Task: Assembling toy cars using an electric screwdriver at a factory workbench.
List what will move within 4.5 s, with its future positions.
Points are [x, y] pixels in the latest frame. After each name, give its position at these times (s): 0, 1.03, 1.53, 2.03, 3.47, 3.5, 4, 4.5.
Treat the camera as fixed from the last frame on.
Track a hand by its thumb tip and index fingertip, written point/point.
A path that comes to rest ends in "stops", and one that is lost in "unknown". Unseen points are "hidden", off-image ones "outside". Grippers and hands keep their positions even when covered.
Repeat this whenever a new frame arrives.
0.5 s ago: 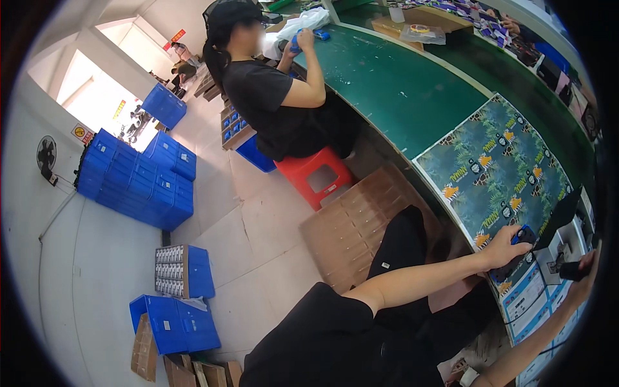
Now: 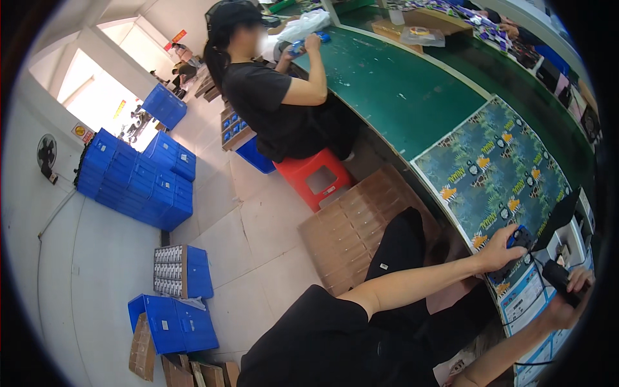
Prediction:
blue toy car: [519, 239] [501, 252] [501, 254] [496, 228] [504, 239] [503, 239] [501, 230] [526, 227]
black electric screwdriver: [563, 283] [563, 263] [562, 275] hidden [548, 284] [547, 285] [547, 278] [559, 326]
left hand: [523, 250]/[521, 236] [513, 250]/[517, 235] [512, 251]/[517, 236] [503, 229]/[508, 205] [510, 240]/[514, 217] [512, 242]/[516, 220] [510, 233]/[514, 213] [525, 249]/[535, 214]

